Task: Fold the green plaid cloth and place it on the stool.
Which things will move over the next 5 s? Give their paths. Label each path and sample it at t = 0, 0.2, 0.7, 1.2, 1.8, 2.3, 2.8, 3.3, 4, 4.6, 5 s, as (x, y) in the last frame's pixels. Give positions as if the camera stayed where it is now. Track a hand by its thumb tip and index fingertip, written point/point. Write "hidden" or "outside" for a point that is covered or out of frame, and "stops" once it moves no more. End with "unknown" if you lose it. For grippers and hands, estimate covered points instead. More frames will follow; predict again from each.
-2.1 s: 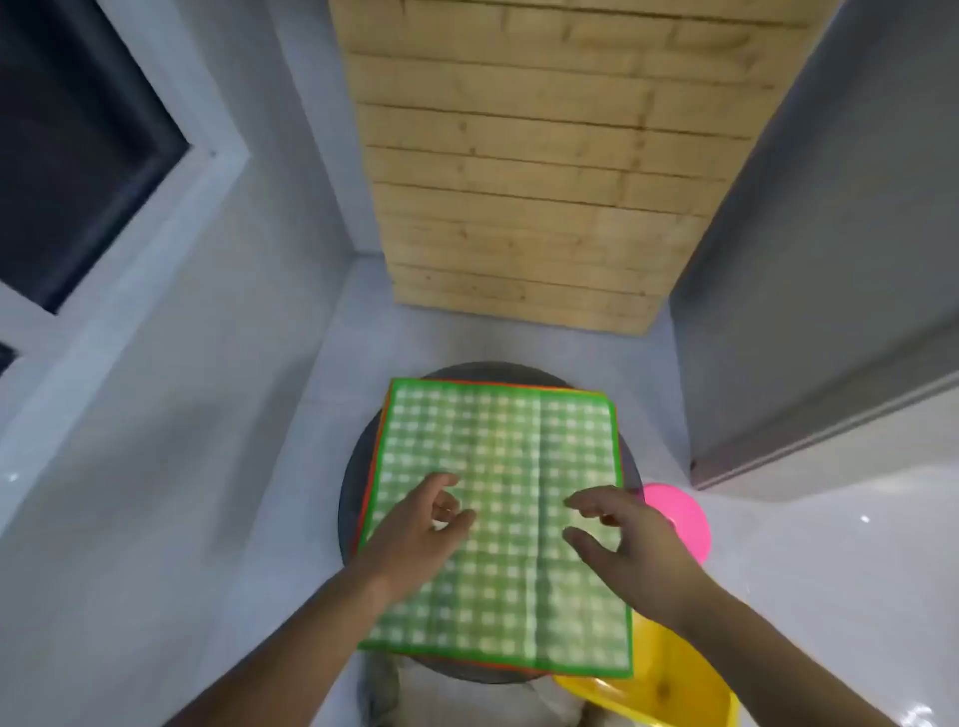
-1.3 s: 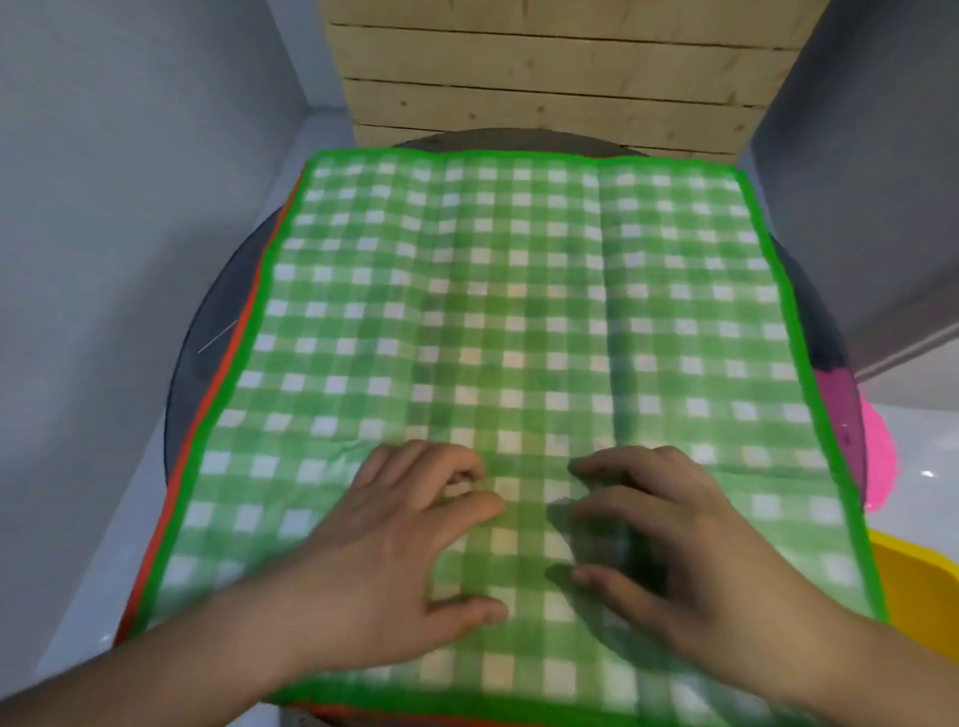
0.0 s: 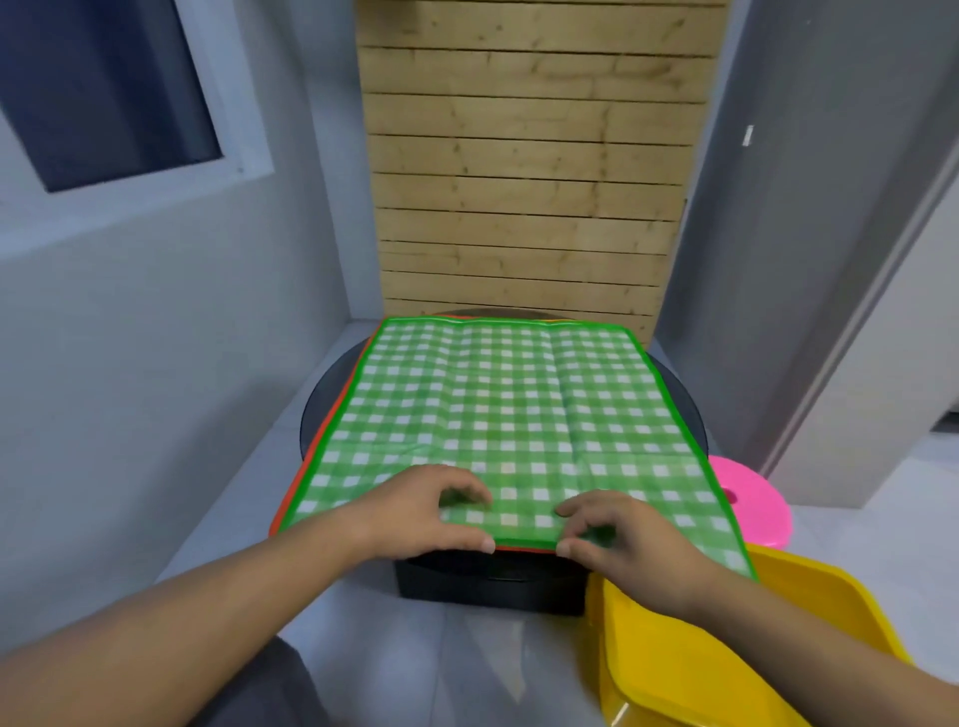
green plaid cloth: (505, 412) (511, 409) (520, 387) (515, 391) (511, 406) (513, 399) (503, 403) (502, 399) (522, 392) (513, 407) (513, 408)
left hand: (492, 545)/(491, 502) (490, 526)/(479, 522) (488, 377)/(484, 378) (496, 349)/(484, 354) (486, 367)/(479, 371) (503, 373)/(490, 360) (505, 390)/(493, 364) (503, 388)/(492, 359) (502, 369)/(494, 319) (498, 441)/(502, 407) (496, 438)/(499, 408)
right hand: (555, 550)/(561, 556) (565, 530)/(564, 535) (567, 388)/(577, 394) (546, 343)/(556, 351) (541, 367)/(555, 370) (528, 395)/(533, 392) (523, 322)/(529, 319) (510, 315)/(518, 301) (527, 320)/(533, 322) (520, 442)/(521, 443) (517, 443)/(521, 445)

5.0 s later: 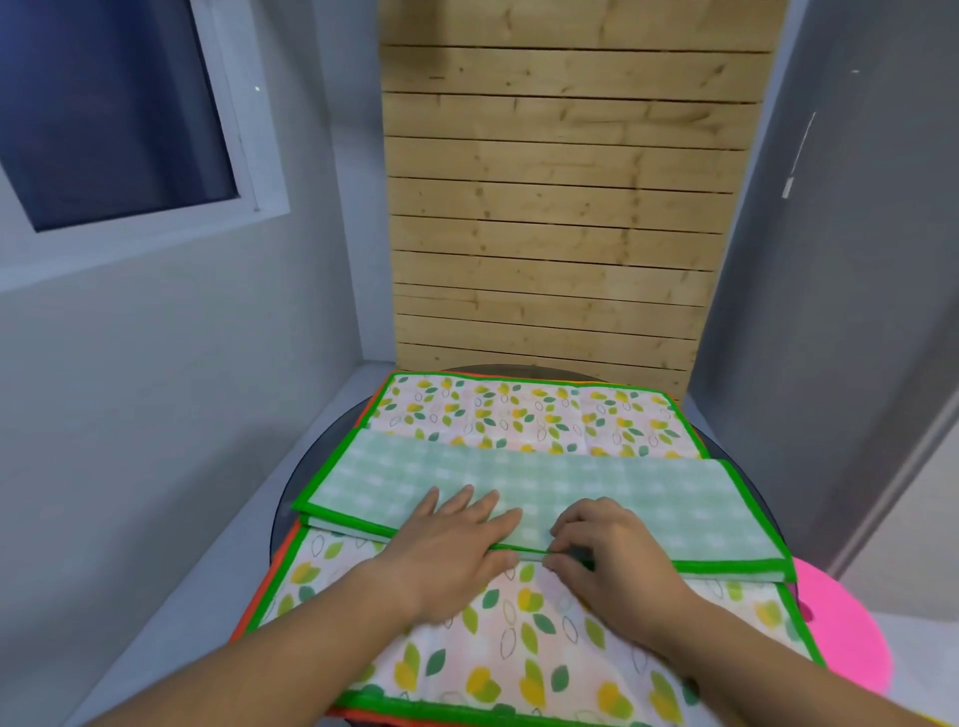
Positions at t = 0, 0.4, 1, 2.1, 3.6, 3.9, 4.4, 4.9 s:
green plaid cloth: (535, 495) (532, 518) (531, 523) (540, 538) (546, 563) (548, 563) (553, 544) (553, 495)
left hand: (514, 551)/(519, 503) (508, 564)/(494, 514) (441, 497)/(418, 454) (479, 555)/(469, 558) outside/(556, 702) outside/(554, 697) (515, 693)/(522, 574) (494, 522)/(511, 512)
right hand: (542, 560)/(546, 561) (546, 589)/(552, 589) (544, 574)/(552, 581) (575, 590)/(586, 603) outside outside (625, 601)/(643, 616) (612, 494)/(609, 486)

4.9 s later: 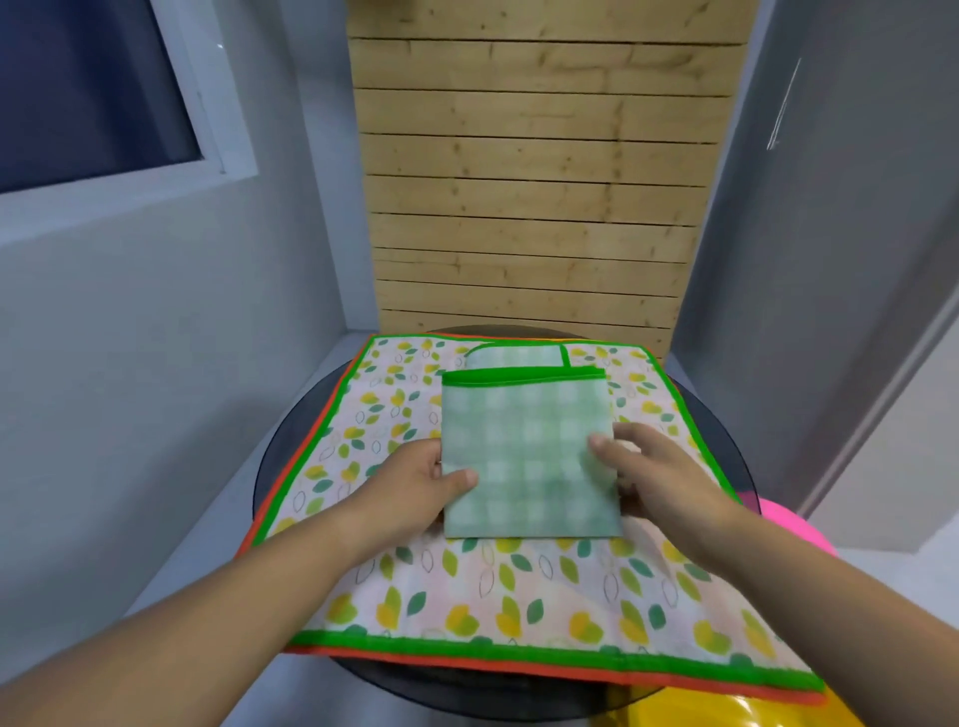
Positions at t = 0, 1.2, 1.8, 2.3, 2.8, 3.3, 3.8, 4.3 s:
left hand: (472, 470)/(489, 460) (495, 519)/(465, 458) (508, 510)/(476, 455) (474, 519)/(469, 461) (519, 533)/(513, 446) (512, 551)/(512, 448) (491, 545)/(499, 461) (483, 471)/(495, 448)
right hand: (584, 437)/(584, 432) (591, 480)/(573, 472) (549, 518)/(568, 474) (589, 525)/(576, 487) (554, 469)/(568, 458) (567, 530)/(571, 522) (586, 456)/(587, 481) (596, 445)/(579, 434)

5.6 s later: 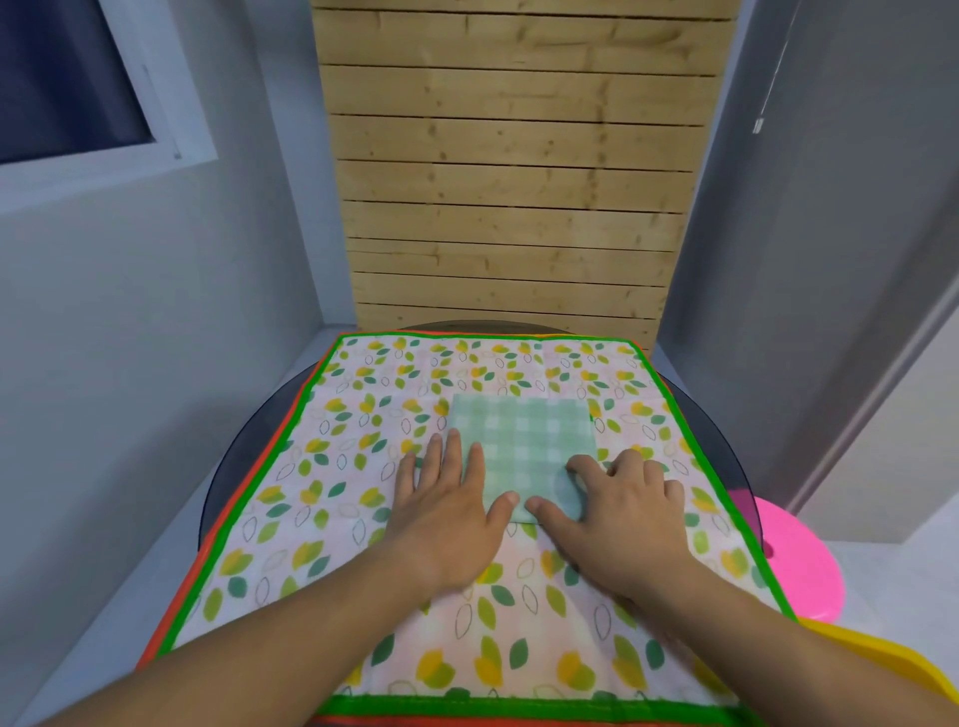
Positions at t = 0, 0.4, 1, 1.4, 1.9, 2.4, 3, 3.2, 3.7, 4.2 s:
green plaid cloth: (523, 453) (524, 456) (527, 455) (520, 454) (558, 460) (815, 492) (850, 569) (789, 537) (754, 542) (802, 545)
left hand: (508, 488)/(475, 437) (490, 494)/(465, 439) (481, 451)/(462, 431) (469, 430)/(456, 424) (496, 453)/(511, 433) (771, 506)/(761, 445) (847, 595)/(804, 539) (794, 547)/(760, 517) (770, 550)/(715, 518) (839, 554)/(772, 516)
right hand: (533, 490)/(572, 461) (562, 498)/(572, 451) (589, 440)/(597, 435) (577, 439)/(593, 422) (633, 458)/(620, 414) (928, 490)/(900, 440) (934, 562)/(913, 541) (848, 525)/(840, 514) (790, 545)/(805, 529) (885, 559)/(885, 542)

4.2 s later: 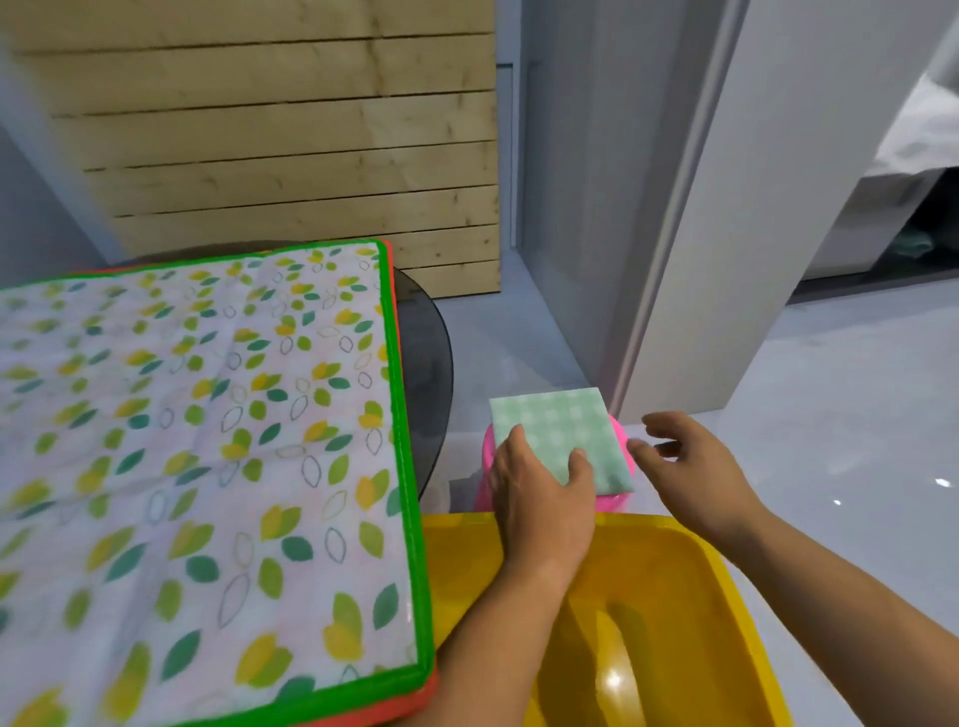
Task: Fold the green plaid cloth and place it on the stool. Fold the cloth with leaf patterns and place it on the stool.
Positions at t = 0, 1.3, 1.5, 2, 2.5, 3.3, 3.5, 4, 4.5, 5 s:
green plaid cloth: (560, 439) (586, 435) stops
leaf-patterned cloth: (187, 435) (199, 416) (202, 416) (193, 422) (174, 379) (270, 371) (279, 383) (285, 385) (270, 379) (250, 377)
left hand: (576, 443)/(520, 415) outside outside outside outside (41, 313)/(12, 343) (83, 334)/(63, 356) (98, 337)/(70, 357) (89, 339)/(74, 357) outside
right hand: (630, 436)/(641, 417) outside outside outside outside (173, 315)/(190, 332) (190, 329)/(203, 338) (194, 328)/(211, 330) (28, 471)/(89, 386) (26, 472)/(94, 389)

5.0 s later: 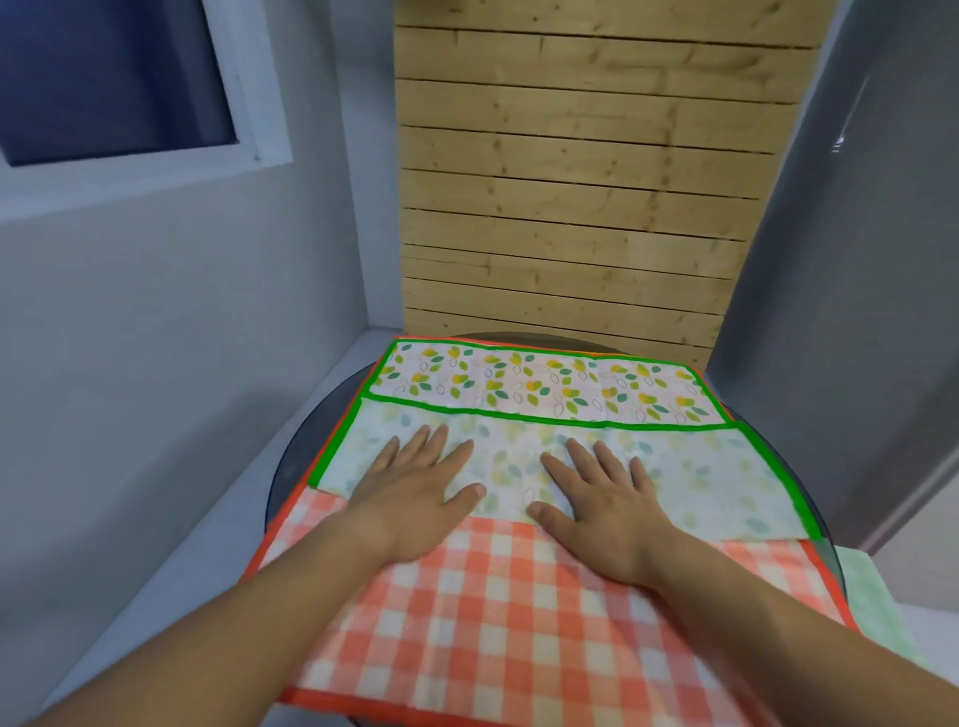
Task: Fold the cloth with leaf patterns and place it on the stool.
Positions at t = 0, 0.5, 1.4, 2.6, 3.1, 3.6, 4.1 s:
leaf-patterned cloth: (532, 442) (528, 438) (538, 443) (549, 427) (580, 452) (562, 466) (555, 468)
left hand: (477, 482)/(470, 434) (492, 462)/(496, 426) (524, 444)/(504, 414) (528, 433)/(517, 418) (570, 498)/(567, 461) (539, 528)/(542, 474) (552, 514)/(501, 526)
right hand: (533, 501)/(545, 448) (527, 500)/(537, 447) (617, 379)/(619, 374) (625, 310)/(630, 323) (649, 497)/(658, 501) (641, 543)/(642, 543) (639, 542)/(631, 536)

